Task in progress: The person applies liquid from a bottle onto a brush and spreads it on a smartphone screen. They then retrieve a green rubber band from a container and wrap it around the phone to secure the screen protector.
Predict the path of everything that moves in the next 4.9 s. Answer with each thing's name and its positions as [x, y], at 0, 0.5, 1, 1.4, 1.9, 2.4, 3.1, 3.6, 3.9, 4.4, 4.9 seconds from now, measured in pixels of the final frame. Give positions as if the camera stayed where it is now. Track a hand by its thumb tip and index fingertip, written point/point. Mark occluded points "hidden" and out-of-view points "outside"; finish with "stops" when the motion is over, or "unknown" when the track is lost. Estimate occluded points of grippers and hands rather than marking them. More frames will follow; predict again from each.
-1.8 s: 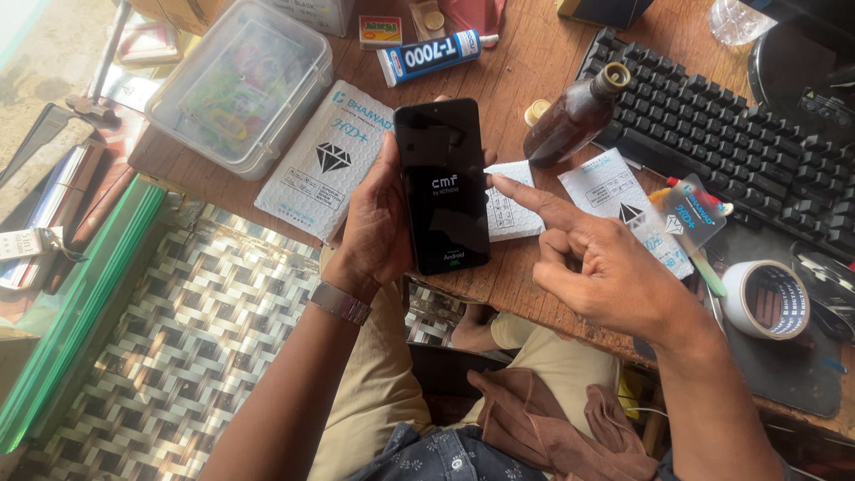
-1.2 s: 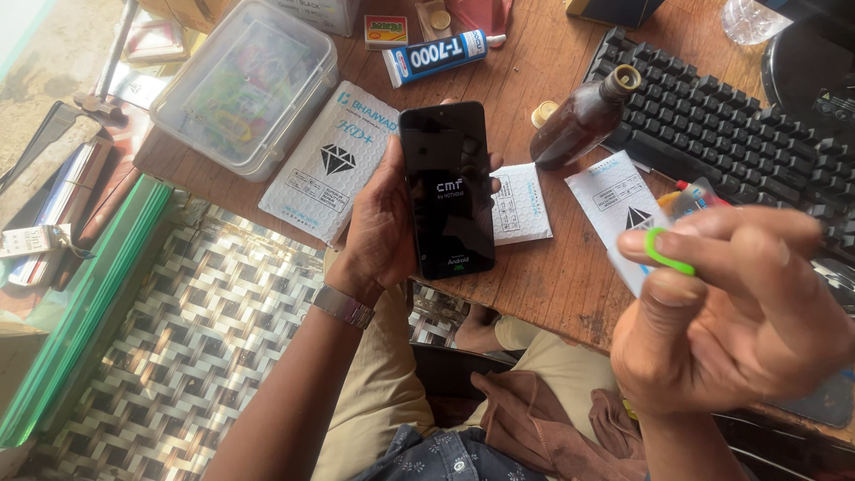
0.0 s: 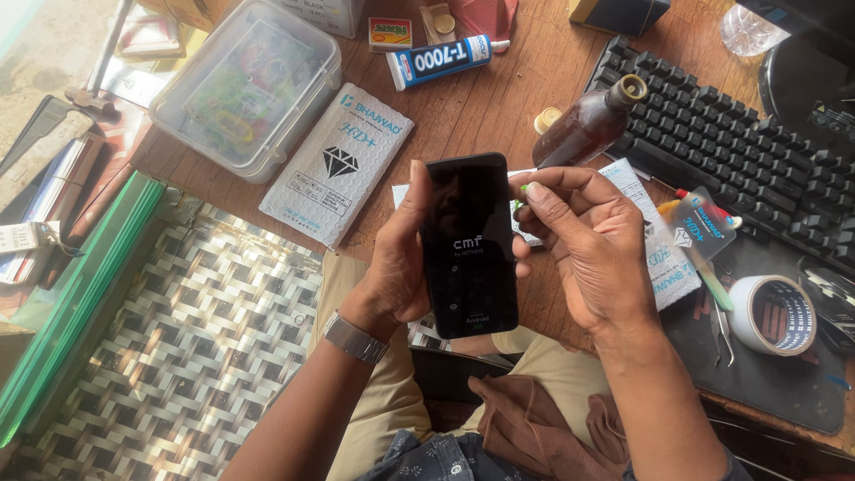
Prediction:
black smartphone: [470, 244] [457, 250] [460, 283] [457, 273] [457, 279] [446, 248] [460, 286] [480, 295] [474, 289] [433, 240] [437, 243]
green rubber band: [522, 194] [529, 196] [532, 209] [512, 195] [528, 201] [531, 250] [572, 240] [528, 250] [500, 245] [461, 220] [466, 228]
left hand: [405, 163]/[521, 178] [416, 173]/[509, 187] [403, 207]/[501, 209] [411, 204]/[509, 208] [389, 209]/[506, 206] [338, 185]/[496, 191] [406, 208]/[517, 248] [429, 229]/[527, 253] [452, 259]/[498, 228] [436, 193]/[455, 163] [428, 190]/[455, 163]
right hand: [538, 191]/[532, 185] [543, 193]/[563, 192] [551, 189]/[579, 195] [531, 196]/[540, 183] [552, 197]/[567, 210] [568, 245]/[536, 238] [571, 274]/[553, 212] [525, 294]/[512, 214] [508, 288]/[497, 238] [487, 299]/[511, 292] [481, 333]/[515, 325]

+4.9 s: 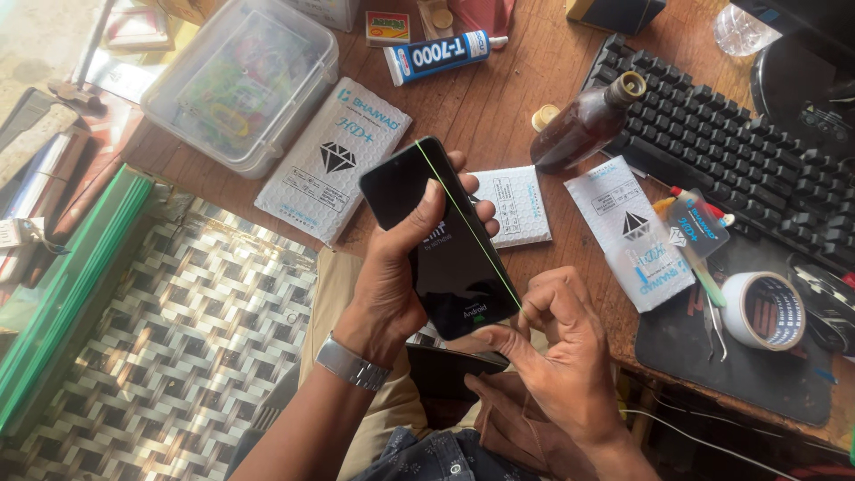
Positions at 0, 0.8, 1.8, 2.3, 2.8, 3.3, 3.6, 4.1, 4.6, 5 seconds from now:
black smartphone: [440, 238] [449, 193] [454, 172] [430, 157] [433, 163] [470, 205] [502, 278] [475, 400] [481, 420] [482, 427]
green rubber band: [468, 223] [469, 200] [480, 198] [469, 162] [455, 158] [479, 199] [503, 271] [485, 381] [490, 381] [494, 388]
left hand: [433, 185]/[459, 159] [412, 131]/[465, 114] [394, 101]/[466, 93] [325, 107]/[400, 73] [322, 144]/[392, 84] [412, 259]/[439, 133] [498, 362]/[487, 230] [480, 335]/[495, 322] [494, 346]/[501, 337] [494, 362]/[517, 355]
right hand: [482, 329]/[516, 320] [498, 318]/[504, 332] [541, 358]/[510, 348] [624, 318]/[597, 284] [645, 245]/[578, 186] [622, 236]/[552, 182] [641, 222]/[587, 181] [506, 311]/[509, 266] [513, 322]/[498, 289] [517, 320]/[496, 297]

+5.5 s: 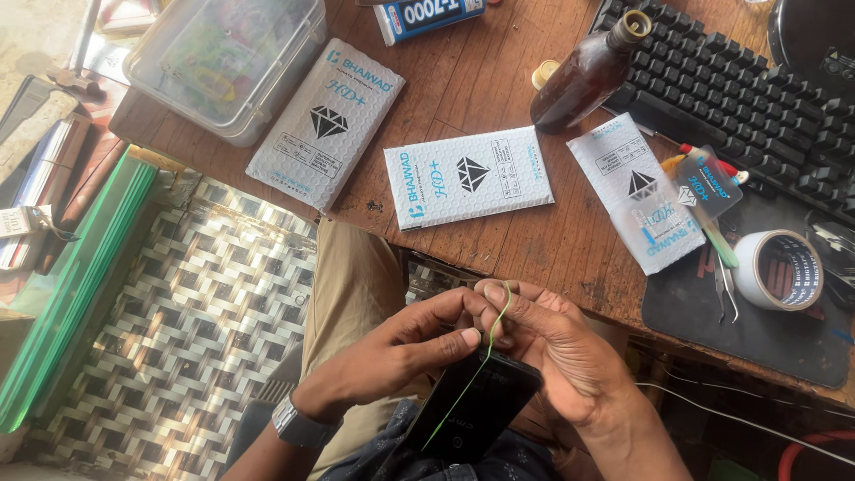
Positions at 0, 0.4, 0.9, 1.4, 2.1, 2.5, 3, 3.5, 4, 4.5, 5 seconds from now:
black smartphone: [474, 404] [469, 404] [464, 391] [461, 390] [455, 399] [449, 387] [456, 336] [494, 166] [474, 169] stops
green rubber band: [478, 366] [472, 369] [461, 364] [459, 362] [458, 366] [444, 356] [440, 319] [472, 152] [455, 156] [451, 148] [451, 148]
left hand: [472, 337]/[490, 335] [461, 339]/[467, 339] [454, 346]/[441, 335] [456, 341]/[440, 337] [447, 346]/[433, 342] [434, 341]/[417, 334] [417, 285]/[399, 277] [425, 166]/[409, 142] [279, 151]/[259, 137] [275, 137]/[110, 50] [270, 143]/[208, 65]
right hand: [502, 289]/[477, 289] [486, 298]/[485, 306] [496, 331]/[516, 297] [524, 371]/[564, 359] [505, 379]/[538, 360] [497, 373]/[527, 355] [492, 370]/[532, 304] [473, 224]/[546, 146] [444, 242]/[529, 164] [462, 250]/[563, 172] [405, 256]/[407, 236]

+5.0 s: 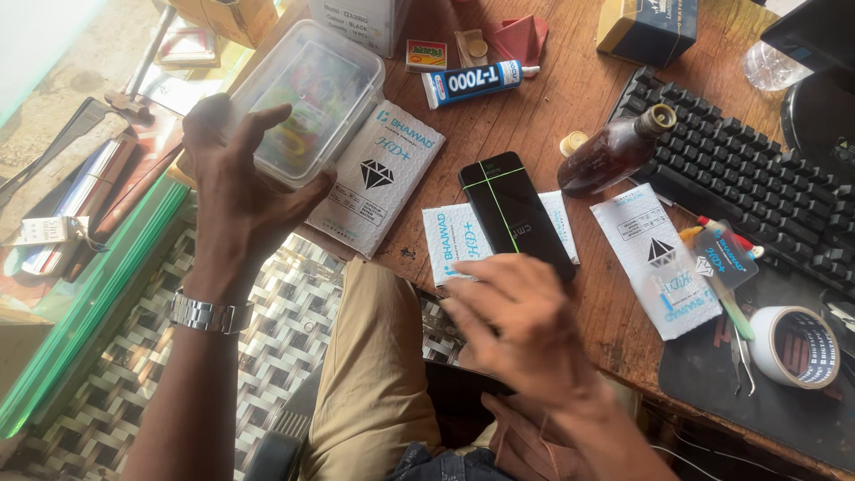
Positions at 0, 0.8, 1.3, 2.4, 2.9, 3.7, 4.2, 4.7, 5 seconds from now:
black smartphone: [516, 222] [516, 222] [516, 222] [516, 222] [516, 222] [542, 217] [535, 221] stops
green rubber band: [498, 204] [498, 204] [498, 204] [498, 204] [498, 204] [530, 206] [523, 212] [520, 216] [516, 219]
clear plastic container with lid: [302, 102] [293, 111] [280, 125] [308, 101] stops
left hand: [328, 183]/[285, 112] [323, 188]/[212, 96] [324, 189]/[228, 147] [281, 200]/[228, 150] [473, 195]/[494, 131] [500, 184]/[509, 147] [488, 205]/[494, 167] [490, 204]/[488, 173] [482, 203]/[483, 174]
right hand: [449, 301]/[452, 282] [291, 169]/[335, 140] [267, 79]/[279, 46] [525, 166]/[529, 168] [565, 302]/[592, 257] [535, 301]/[589, 247] [532, 310]/[581, 249] stops

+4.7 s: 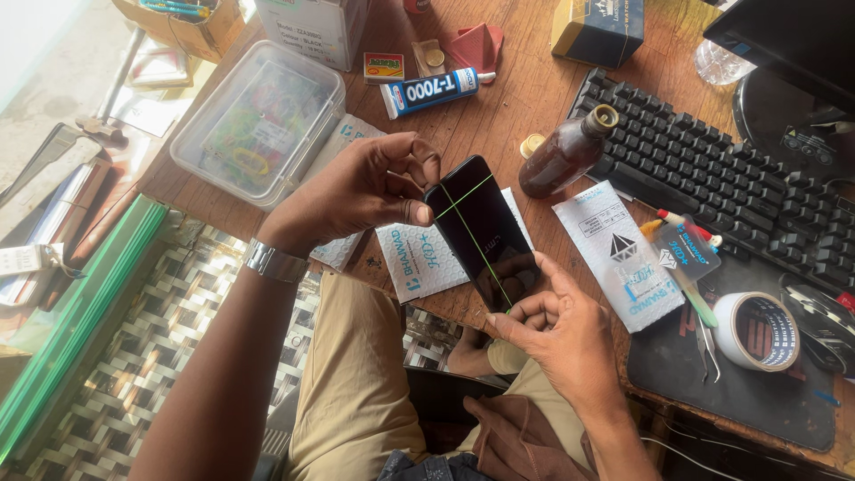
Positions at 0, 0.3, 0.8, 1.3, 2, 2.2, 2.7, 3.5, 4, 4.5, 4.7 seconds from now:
black smartphone: [484, 234] [481, 234] [480, 235] [482, 231] [465, 242] [472, 277] [475, 315] [440, 245] [452, 233] [454, 238] [449, 224]
green rubber band: [469, 228] [465, 231] [461, 233] [464, 227] [438, 233] [450, 256] [450, 298] [410, 251] [426, 252] [431, 259] [422, 243]
green rubber band: hidden hidden hidden hidden [549, 262] [540, 215] [523, 235] [466, 234] [469, 259] [499, 299] [508, 293]
left hand: [434, 220]/[433, 189] [426, 220]/[427, 190] [427, 219]/[420, 194] [456, 202]/[432, 171] [439, 173]/[454, 157] [479, 210]/[483, 195] [491, 269]/[512, 207] [408, 197]/[415, 160] [400, 184]/[403, 137] [403, 193]/[406, 145] [389, 182]/[389, 136]
right hand: [494, 320]/[538, 258] [494, 321]/[537, 257] [494, 321]/[538, 257] [492, 317]/[538, 256] [566, 266]/[574, 248] [551, 222]/[557, 212] [547, 235]/[539, 221] [520, 317]/[522, 312] [539, 397]/[547, 390] [566, 459]/[542, 440] [615, 451]/[568, 417]

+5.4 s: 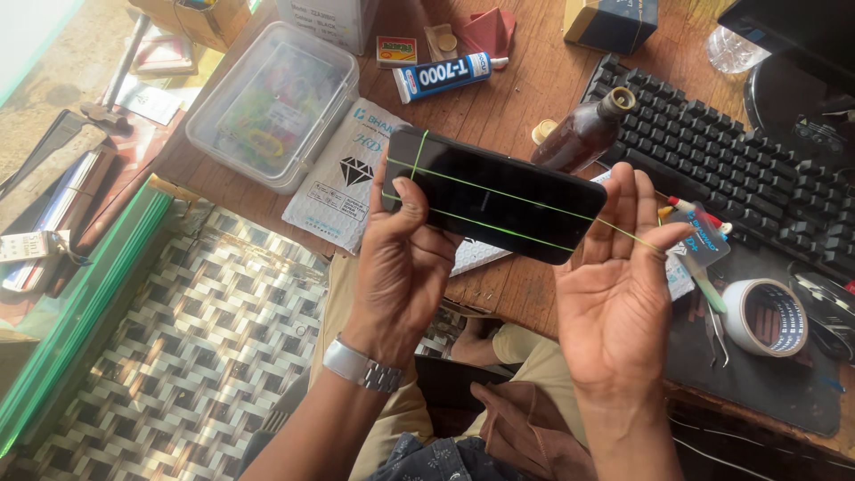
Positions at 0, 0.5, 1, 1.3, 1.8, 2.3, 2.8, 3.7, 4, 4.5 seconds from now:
black smartphone: [492, 195] [485, 317] [467, 415] [466, 414] [473, 421] [472, 424] [469, 411] [467, 407] [461, 403] [456, 399]
green rubber band: [468, 222] [502, 339] [486, 410] [486, 415] [494, 423] [490, 429] [489, 420] [483, 418] [477, 418] [472, 416]
green rubber band: [529, 202] [514, 287] [491, 326] [490, 332] [480, 369] [471, 379] [470, 380] [462, 387] [452, 389] [446, 388]
left hand: [409, 178]/[397, 132] [449, 358]/[458, 287] [453, 363]/[453, 356] [453, 369]/[462, 337] [465, 384]/[495, 361] [457, 386]/[463, 365] [444, 384]/[424, 374] [442, 384]/[427, 377] [438, 374]/[418, 368] [429, 371]/[412, 366]
right hand: [688, 225]/[637, 170] [635, 230]/[566, 191] [477, 317]/[452, 293] [475, 333]/[460, 288] [482, 329]/[468, 297] [497, 323]/[514, 331] [532, 396]/[568, 381] [519, 399]/[534, 392] [512, 392]/[529, 384] [500, 396]/[508, 373]

